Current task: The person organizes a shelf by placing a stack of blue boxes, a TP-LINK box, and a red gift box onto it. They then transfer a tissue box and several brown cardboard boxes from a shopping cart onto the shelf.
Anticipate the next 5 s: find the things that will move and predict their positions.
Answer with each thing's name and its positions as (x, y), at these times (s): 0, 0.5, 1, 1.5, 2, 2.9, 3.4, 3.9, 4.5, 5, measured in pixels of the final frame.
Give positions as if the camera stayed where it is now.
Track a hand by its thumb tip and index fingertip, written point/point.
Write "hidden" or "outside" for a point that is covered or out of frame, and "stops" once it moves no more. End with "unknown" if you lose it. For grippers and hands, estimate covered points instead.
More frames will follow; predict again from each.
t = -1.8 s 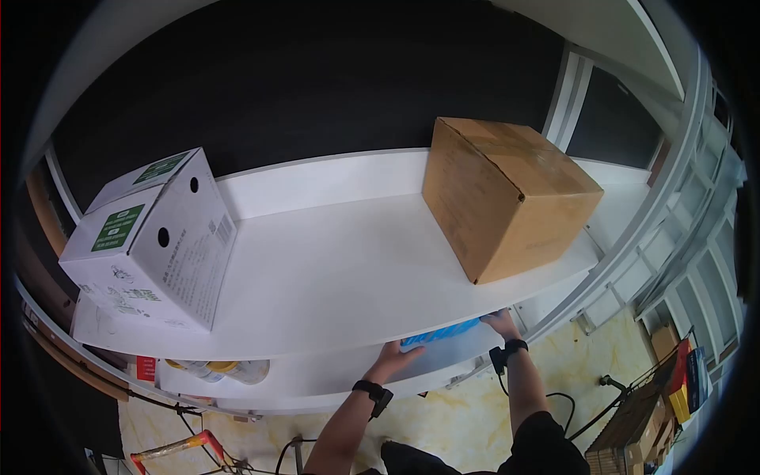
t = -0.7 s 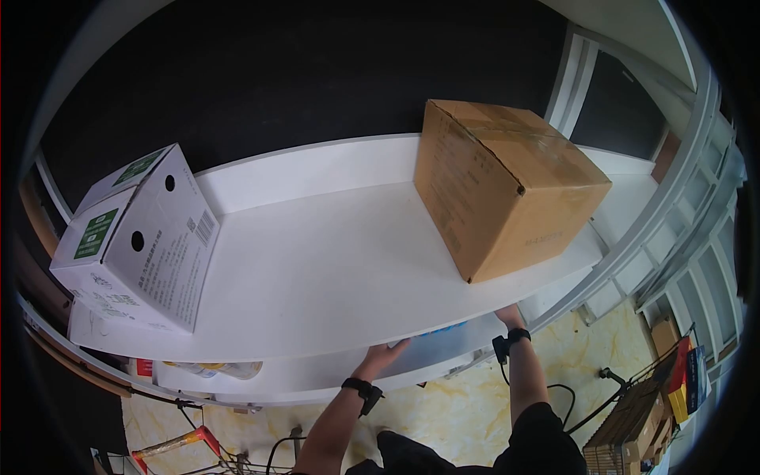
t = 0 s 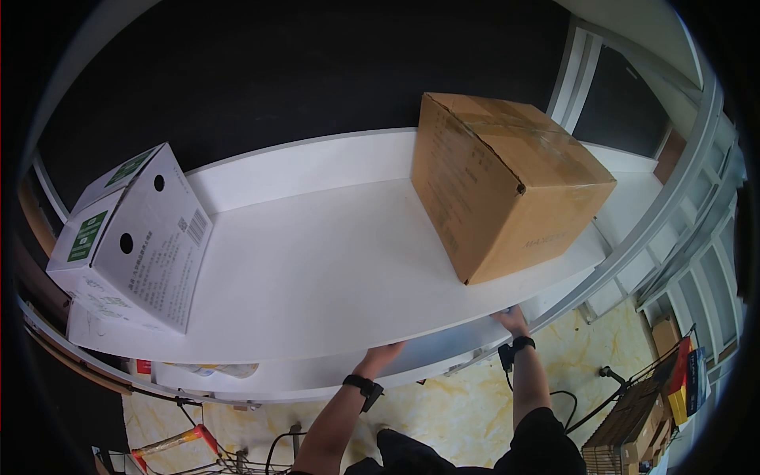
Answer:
first stack of blue boxes: (440, 330) (446, 328) (452, 326) (427, 332) (346, 350) (297, 365) (322, 352) (330, 345) stops
left hand: (408, 335)/(404, 323) (412, 344)/(404, 327) (393, 333)/(386, 320) (387, 336)/(377, 320) (320, 355)/(308, 345) (293, 376)/(264, 380) (327, 355)/(273, 343) (307, 348)/(284, 331) (310, 353)/(284, 335) (312, 359)/(282, 343)
right hand: (489, 312)/(501, 293) (487, 309)/(502, 293) (471, 322)/(481, 300) (450, 332)/(457, 307) (390, 343)/(396, 314) (326, 352)/(323, 324) (327, 330)/(327, 309) (357, 302)/(358, 289) (381, 307)/(368, 307) (381, 305)/(371, 302)

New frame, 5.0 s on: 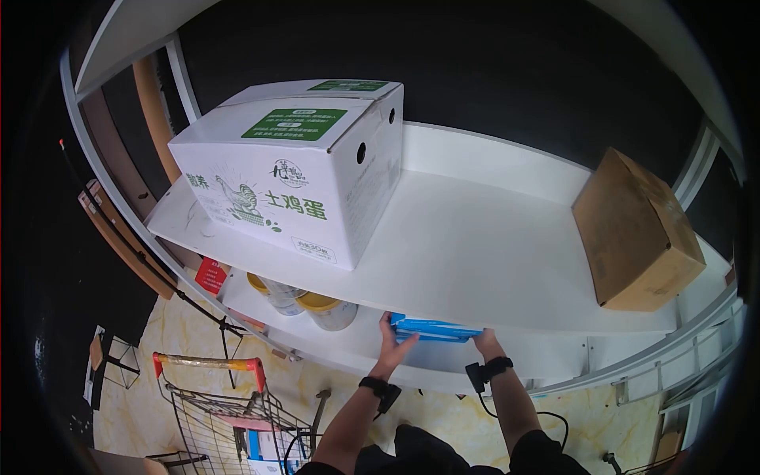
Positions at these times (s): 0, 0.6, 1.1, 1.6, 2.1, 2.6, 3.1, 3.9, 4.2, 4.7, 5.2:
first stack of blue boxes: (435, 329) (438, 329) (439, 329) (429, 304) stops
left hand: (417, 335)/(391, 311) (410, 316)/(405, 303) (396, 300)/(400, 289) (385, 310)/(388, 295) (303, 441)/(302, 425) outside/(227, 467) (232, 466)/(234, 469) (264, 455)/(256, 466) (261, 453)/(250, 466) (262, 462)/(247, 473) (258, 461)/outside
right hand: (493, 308)/(481, 303) (492, 306)/(483, 298) (499, 305)/(490, 294) (504, 311)/(498, 297) (349, 425)/(355, 397) (242, 464)/(225, 445) (258, 448)/(256, 438) (235, 442)/(228, 440) (224, 440)/(219, 438) (265, 445)/(253, 447) (273, 455)/(249, 442)

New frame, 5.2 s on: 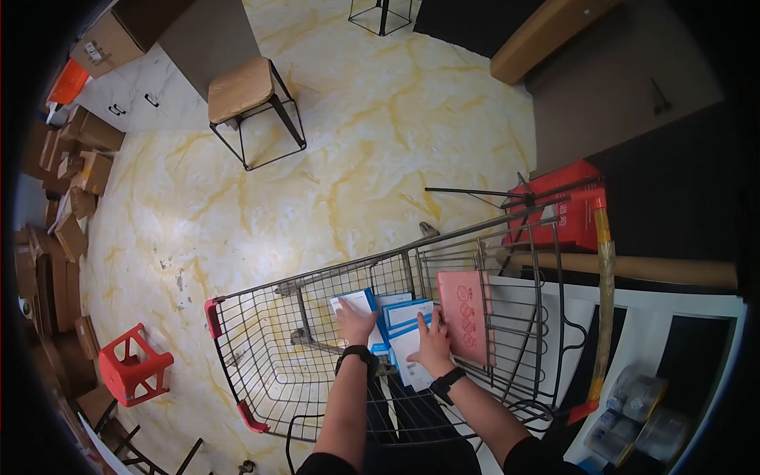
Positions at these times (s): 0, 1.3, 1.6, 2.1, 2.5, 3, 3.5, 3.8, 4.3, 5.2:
second stack of blue boxes: (392, 330) (401, 353) (405, 349) (401, 345) (401, 338) (403, 341) (400, 344) (392, 340) (394, 340) (379, 379)
left hand: (375, 314)/(336, 296) (394, 373)/(400, 335) (404, 357)/(392, 321) (396, 363)/(395, 337) (408, 345)/(388, 332) (371, 308)/(376, 313) (364, 319)/(374, 323) (348, 317)/(359, 319) (365, 325)/(371, 326) (328, 414)/(340, 376)
right hand: (411, 361)/(420, 315) (428, 334)/(432, 319) (432, 331)/(433, 317) (433, 326)/(429, 315) (427, 331)/(447, 313) (415, 362)/(437, 341) (412, 355)/(421, 334) (405, 349)/(411, 328) (419, 336)/(414, 335) (469, 404)/(437, 387)

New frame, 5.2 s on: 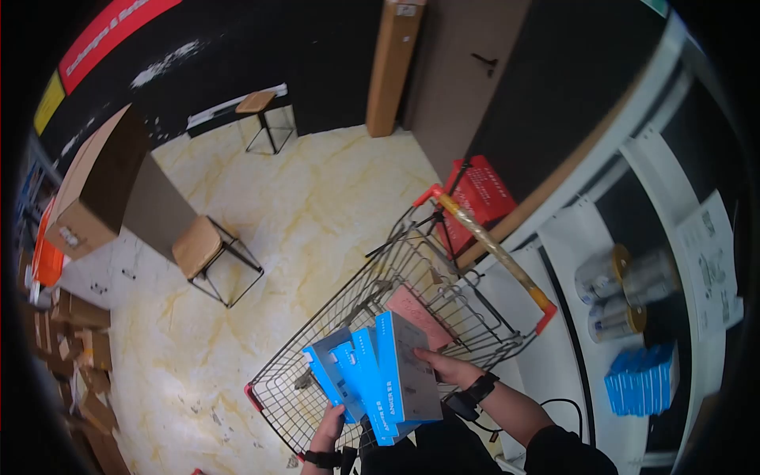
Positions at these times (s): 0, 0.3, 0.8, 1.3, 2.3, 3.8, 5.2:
second stack of blue boxes: (374, 380) (443, 404) (572, 469) outside (616, 469) (632, 454) hidden
left hand: (343, 404)/(345, 385) (390, 435)/(392, 394) outside/(558, 452) outside/(620, 467) outside/(633, 442) (626, 456)/(638, 445) outside
right hand: (413, 349)/(398, 355) (507, 394)/(480, 392) (593, 472)/(579, 463) outside (625, 474)/(619, 467) (625, 463)/(637, 458) outside

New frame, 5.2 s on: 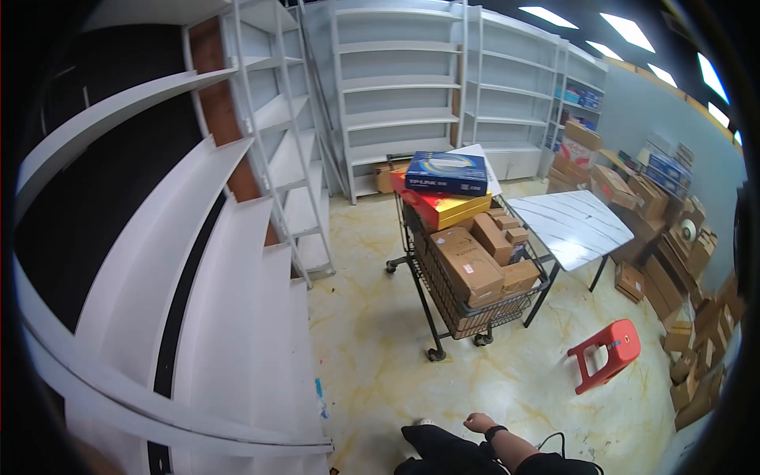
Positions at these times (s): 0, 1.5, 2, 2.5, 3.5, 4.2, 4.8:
dark blue TP-LINK box: (446, 173) (445, 156) (451, 162) (447, 157) (294, 132) (178, 180) (136, 208)
left hand: outside/(341, 474) (403, 175)/(404, 180) (415, 186)/(413, 186) (394, 200)/(396, 199) (299, 221)/(289, 207) (184, 237)/(148, 242) (153, 275)/(121, 291)
right hand: (464, 423)/(468, 423) (476, 179)/(486, 195) (486, 187)/(494, 195) (497, 177)/(505, 167) (332, 196)/(328, 189) (233, 147)/(223, 141) (182, 195)/(174, 194)

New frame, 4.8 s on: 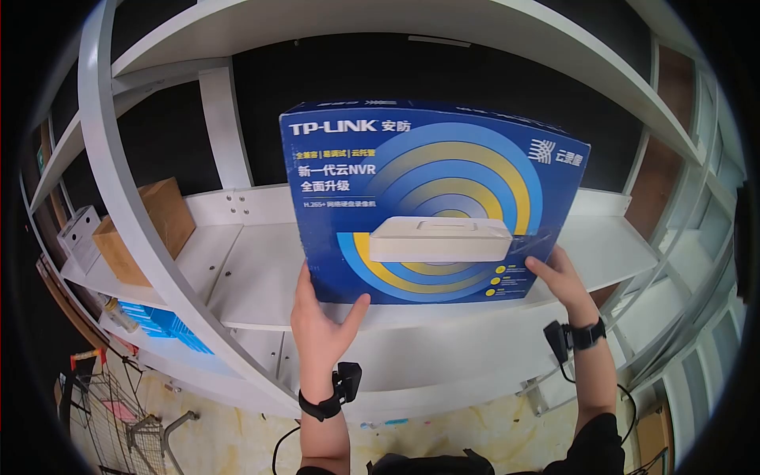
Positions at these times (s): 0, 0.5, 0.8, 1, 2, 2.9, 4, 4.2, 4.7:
dark blue TP-LINK box: (430, 208) (517, 209) (532, 210) (539, 211) (604, 206) (607, 203) stops
left hand: (360, 295)/(301, 257) (478, 307)/(447, 252) (491, 306)/(461, 262) (486, 308)/(464, 270) (482, 310)/(464, 281) (482, 308)/(465, 280) (558, 399)/(572, 382) (584, 451)/(597, 438) unknown
right hand: (527, 259)/(525, 239) (562, 255)/(599, 220) (513, 198)/(549, 127) (493, 171)/(525, 116) (586, 170)/(603, 137) (595, 173)/(611, 141) unknown

